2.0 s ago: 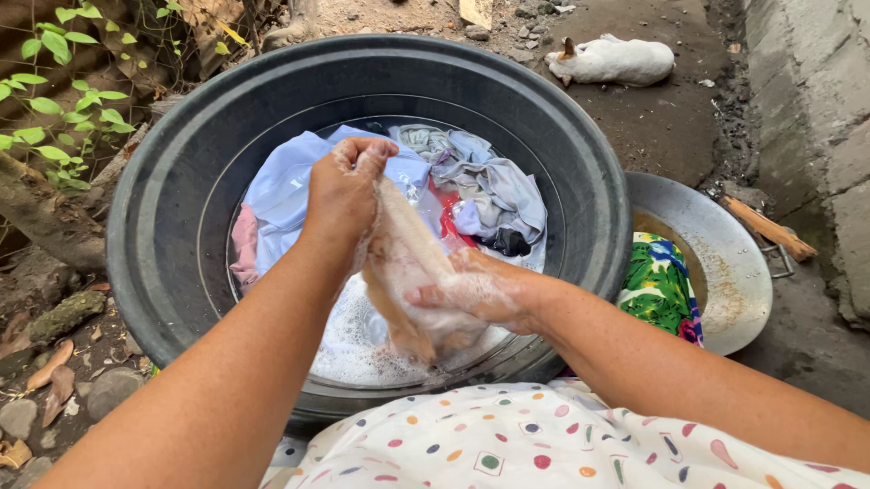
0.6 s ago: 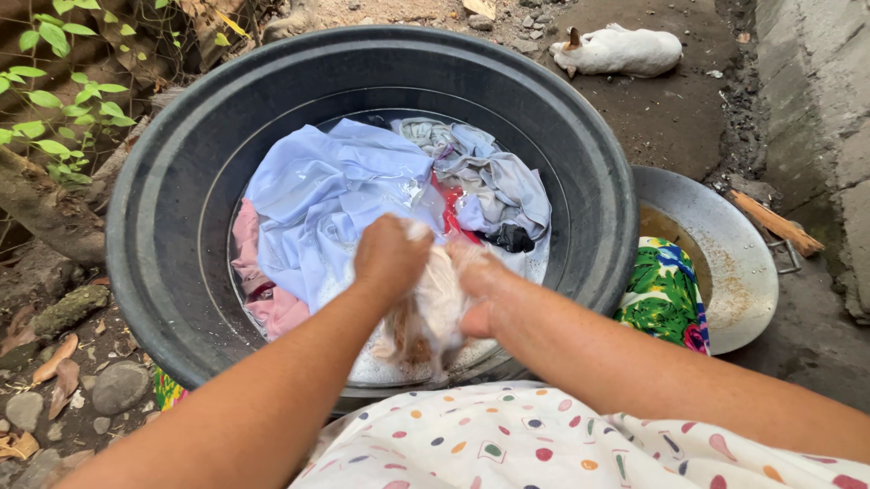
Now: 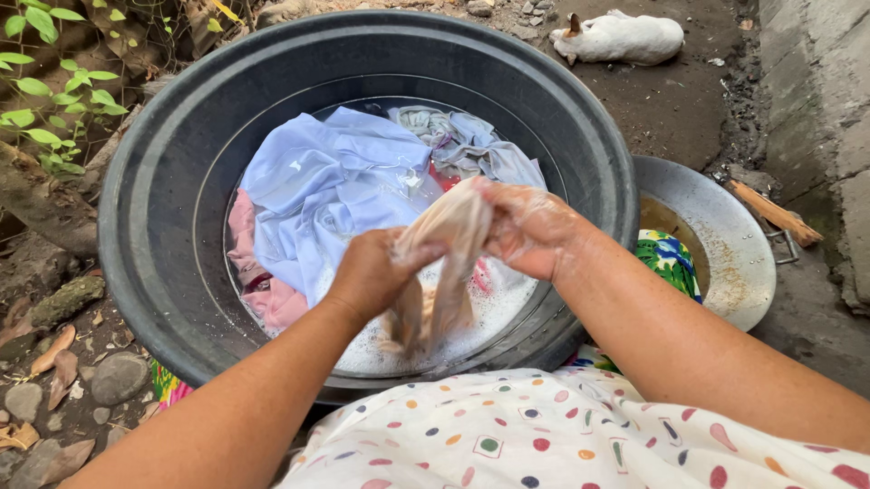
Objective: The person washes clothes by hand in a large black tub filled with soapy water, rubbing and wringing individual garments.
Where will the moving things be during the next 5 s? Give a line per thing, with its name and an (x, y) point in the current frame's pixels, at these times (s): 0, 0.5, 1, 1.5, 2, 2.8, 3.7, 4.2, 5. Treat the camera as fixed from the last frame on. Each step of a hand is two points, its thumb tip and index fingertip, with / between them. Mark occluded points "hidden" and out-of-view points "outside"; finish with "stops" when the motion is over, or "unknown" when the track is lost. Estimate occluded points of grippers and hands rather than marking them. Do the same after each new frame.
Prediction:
beige garment: (438, 272) (448, 323) (440, 314) (414, 287) (453, 259) (433, 324) (419, 293) (441, 260) (439, 326)
left hand: (444, 251)/(430, 252) (501, 196)/(486, 225) (454, 229)/(430, 243) (406, 136)/(410, 149) (452, 210)/(408, 206) (477, 198)/(458, 230) (416, 174)/(419, 184) (424, 224)/(409, 244) (513, 176)/(494, 212)
right hand: (485, 183)/(463, 194) (438, 241)/(413, 252) (447, 248)/(430, 263) (417, 242)/(419, 262) (522, 177)/(492, 205) (431, 237)/(395, 261) (419, 224)/(413, 241) (517, 144)/(480, 168) (427, 215)/(399, 237)

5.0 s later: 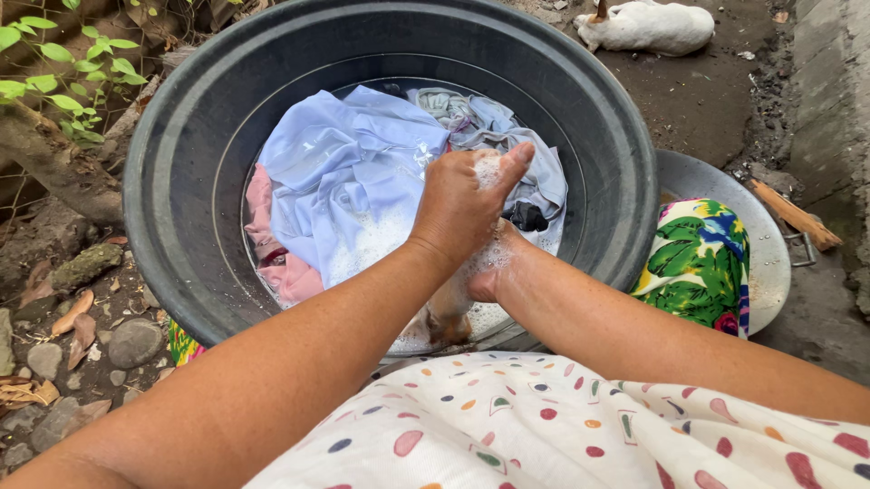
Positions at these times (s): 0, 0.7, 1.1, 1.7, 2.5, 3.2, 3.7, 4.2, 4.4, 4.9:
beige garment: (449, 302) (441, 278) (431, 273) (461, 250) (442, 302) stops
left hand: (530, 153)/(508, 189) (436, 205)/(416, 207) (432, 144)/(437, 153) (457, 195)/(437, 204) (495, 166)/(484, 195) (490, 175)/(479, 208) stops
right hand: (440, 193)/(412, 214) (451, 193)/(431, 211) (442, 210)/(428, 215) (528, 173)/(488, 180) (452, 209)/(415, 226) (444, 228)/(411, 238) (440, 230)/(403, 245) stops

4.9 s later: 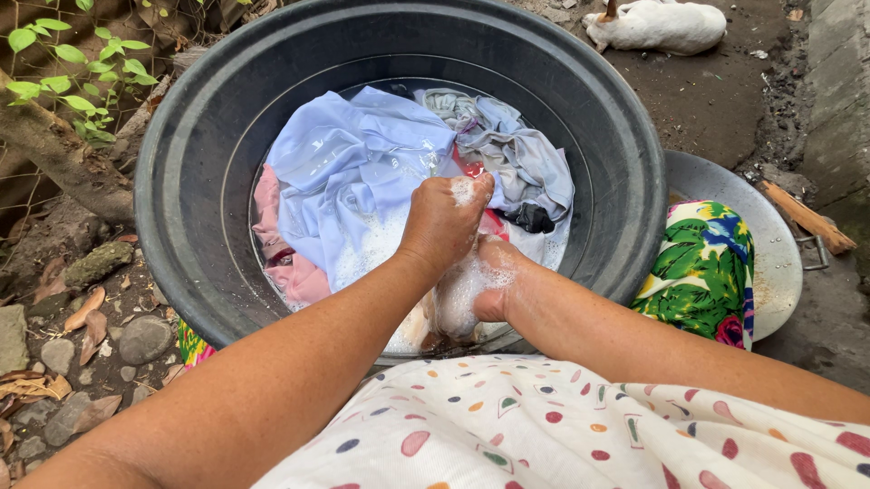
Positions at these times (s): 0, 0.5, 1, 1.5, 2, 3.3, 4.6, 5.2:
left hand: (491, 180)/(482, 209) (492, 183)/(481, 214) (492, 186)/(481, 214) (493, 186)/(479, 221) (491, 186)/(479, 219) (490, 188)/(480, 221) (525, 320)/(557, 239) (459, 202)/(458, 195)
right hand: (445, 229)/(408, 250) (442, 225)/(405, 249) (444, 232)/(408, 255) (447, 226)/(406, 253) (442, 231)/(408, 253) (448, 224)/(405, 254) (529, 287)/(530, 279) (479, 186)/(450, 162)

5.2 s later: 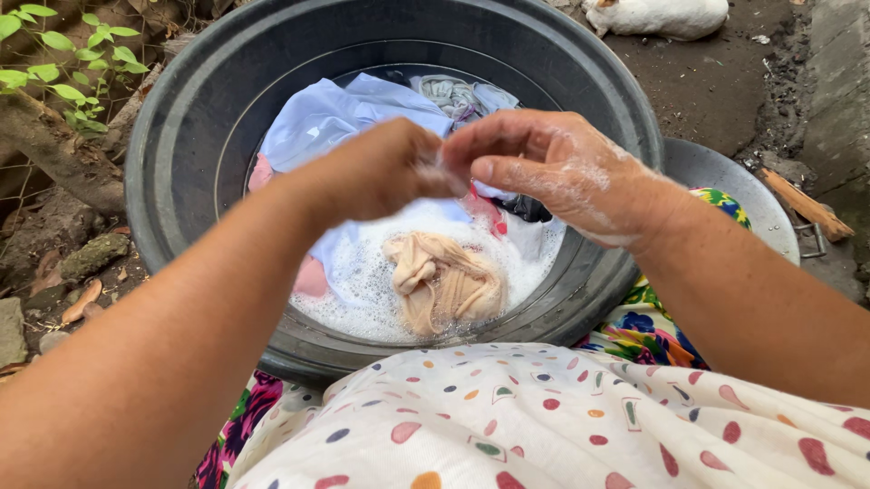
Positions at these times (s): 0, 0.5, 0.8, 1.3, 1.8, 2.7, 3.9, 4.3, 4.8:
left hand: (458, 192)/(458, 185) (437, 239)/(429, 228) (460, 244)/(443, 234) (454, 261)/(451, 222) (442, 263)/(432, 241) (467, 258)/(462, 246) (472, 261)/(467, 249) (474, 257)/(467, 249) (472, 250)/(470, 243)
right hand: (478, 173)/(449, 150) (478, 201)/(469, 202) (502, 276)/(452, 223) (549, 289)/(458, 237) (585, 249)/(489, 212) (660, 248)/(539, 220) (704, 241)/(566, 213) (732, 231)/(584, 207) (847, 132)/(660, 162)

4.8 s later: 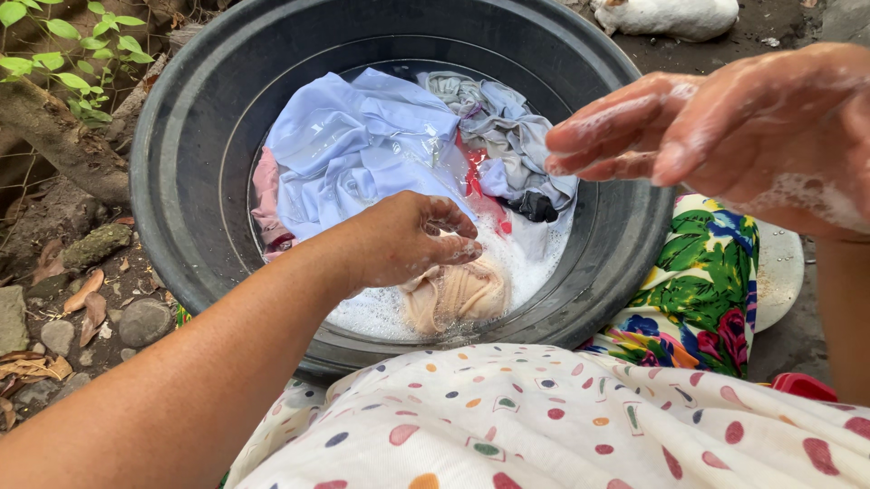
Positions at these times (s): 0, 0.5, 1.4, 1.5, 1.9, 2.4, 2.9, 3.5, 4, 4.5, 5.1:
beige garment: (455, 292) (455, 292) (455, 292) (455, 292) (455, 292) (455, 292) (441, 273) (425, 282) (433, 263) (462, 243) (449, 259)
left hand: (475, 252)/(472, 244) (472, 252)/(470, 243) (471, 254)/(467, 247) (470, 247)/(470, 239) (430, 222)/(410, 234) (454, 255)/(446, 256) (437, 324)/(442, 307) (447, 300)/(442, 296) (448, 174)/(446, 194) (494, 166)/(492, 167) (473, 159)/(461, 187)
right hand: (860, 144)/(667, 169) (820, 75)/(758, 145) (866, 76)/(740, 66) (846, 91)/(756, 69) (749, 82)/(714, 67) (485, 285)/(462, 256) (478, 290)/(468, 253) (460, 312)/(428, 250) (449, 250)/(442, 254) (479, 184)/(452, 201) (445, 194)/(407, 219)

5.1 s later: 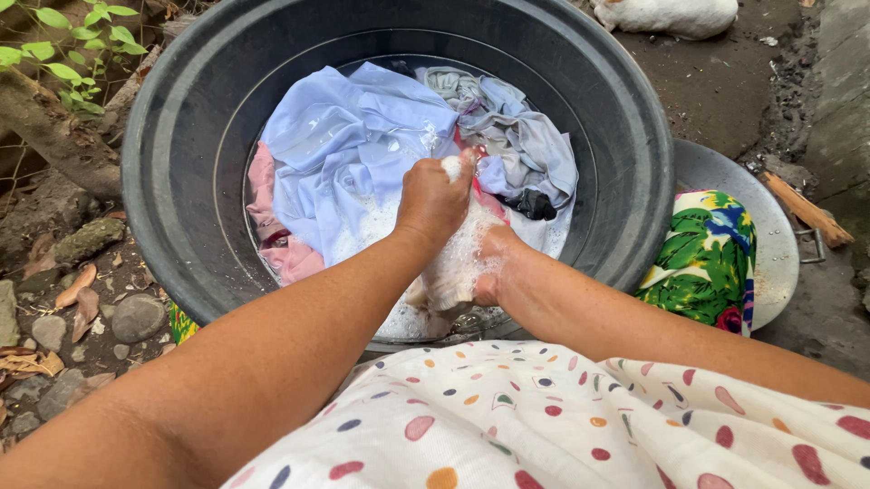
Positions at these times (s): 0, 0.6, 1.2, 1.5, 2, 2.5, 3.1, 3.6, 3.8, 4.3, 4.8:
beige garment: (454, 261) (443, 260) (466, 223) (460, 279) (450, 272) (444, 253) (438, 260) (454, 255) stops
left hand: (474, 155)/(461, 183) (429, 165)/(440, 182) (475, 188)/(466, 182) (535, 171)/(506, 190) (486, 159)/(472, 180) (435, 157)/(453, 173) (445, 142)/(429, 151) (457, 205)/(437, 210) (462, 211)/(440, 216) (463, 222)/(440, 228) (451, 230)/(432, 233)
right hand: (446, 191)/(408, 217) (430, 194)/(419, 209) (513, 153)/(488, 166) (479, 170)/(445, 184) (459, 184)/(427, 197) (449, 177)/(427, 191) (453, 217)/(437, 227) (481, 191)/(455, 198) (480, 194)/(453, 202) (478, 203)/(455, 209) (493, 188)/(463, 205)

